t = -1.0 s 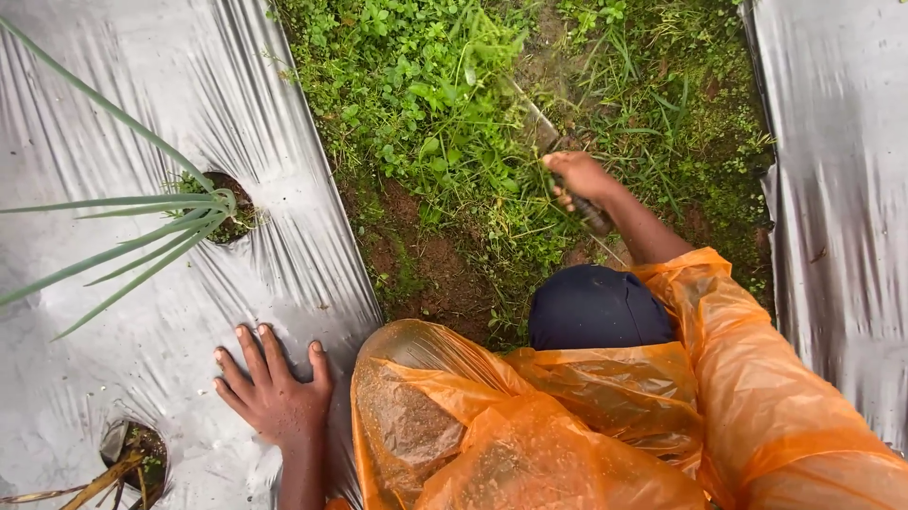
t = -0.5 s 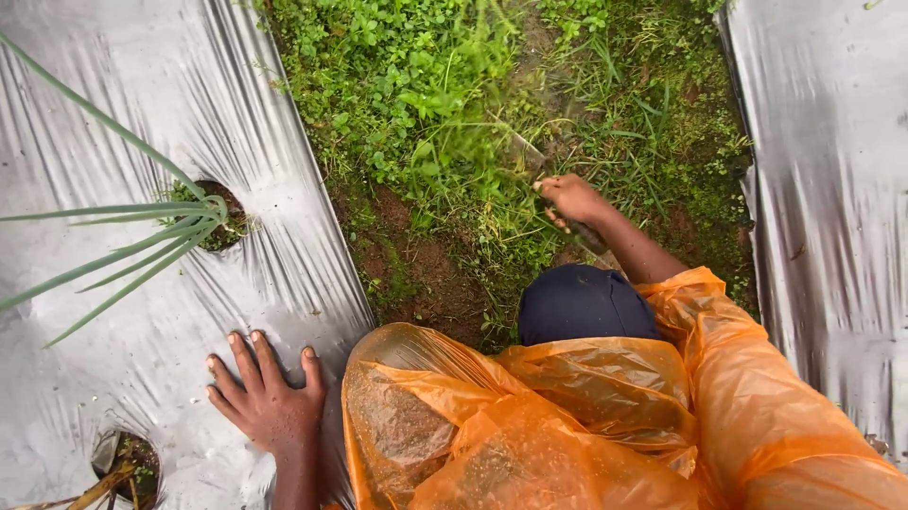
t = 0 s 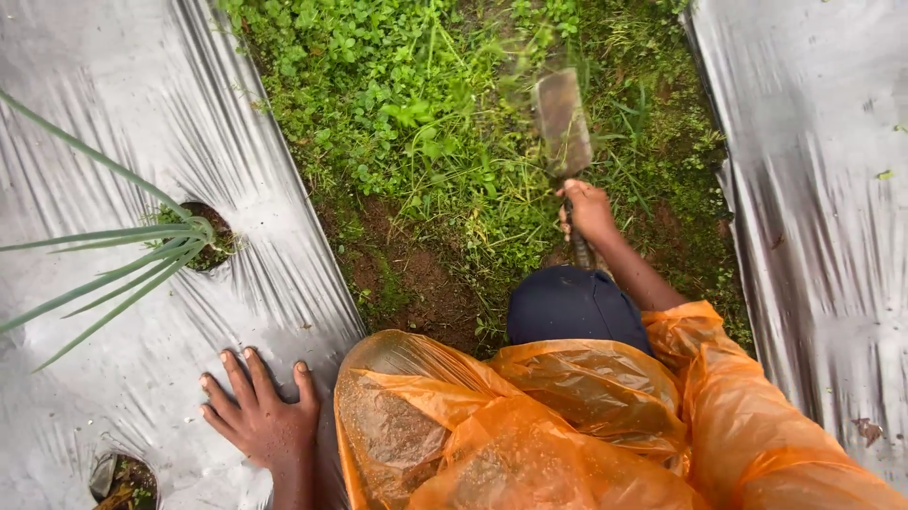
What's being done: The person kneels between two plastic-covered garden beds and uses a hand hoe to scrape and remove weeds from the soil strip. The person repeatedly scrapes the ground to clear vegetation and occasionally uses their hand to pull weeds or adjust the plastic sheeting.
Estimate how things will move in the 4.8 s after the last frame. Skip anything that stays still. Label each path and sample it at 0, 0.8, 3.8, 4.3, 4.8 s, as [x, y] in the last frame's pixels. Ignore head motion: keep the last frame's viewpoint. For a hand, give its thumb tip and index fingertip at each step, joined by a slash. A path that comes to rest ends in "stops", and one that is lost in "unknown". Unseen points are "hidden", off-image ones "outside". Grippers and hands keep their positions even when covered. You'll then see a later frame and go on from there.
left hand: [295, 365]/[247, 352] [294, 369]/[246, 355] [163, 321]/[80, 348] [179, 307]/[89, 336] [182, 313]/[120, 310]
right hand: [565, 186]/[554, 200] outside unknown

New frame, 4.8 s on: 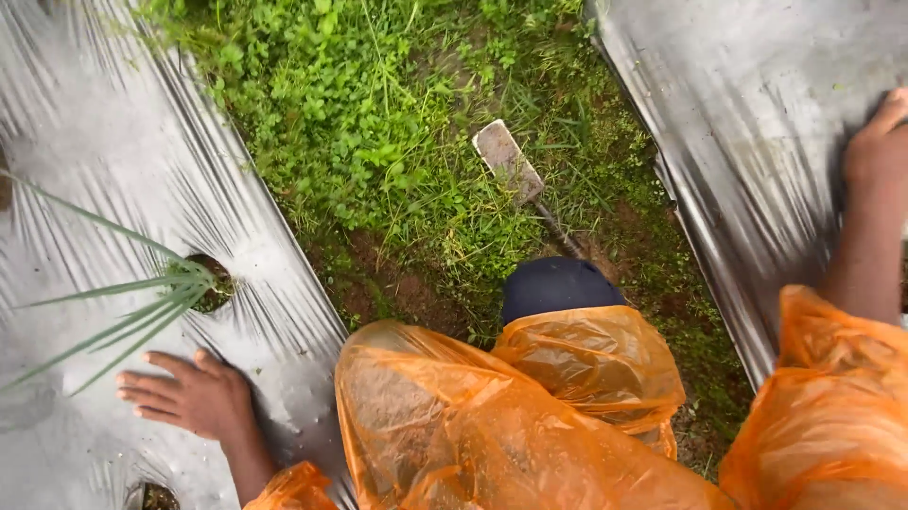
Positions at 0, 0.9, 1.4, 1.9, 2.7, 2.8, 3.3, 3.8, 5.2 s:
hand hoe with flat metal blade and dark handle: [518, 174] [519, 173] [526, 113] [470, 124] [458, 112] [459, 107] [465, 130] [541, 82] [481, 143]
left hand: [194, 354]/[142, 358] [209, 357]/[209, 366] [237, 334]/[237, 367] [234, 331]/[235, 360] stops

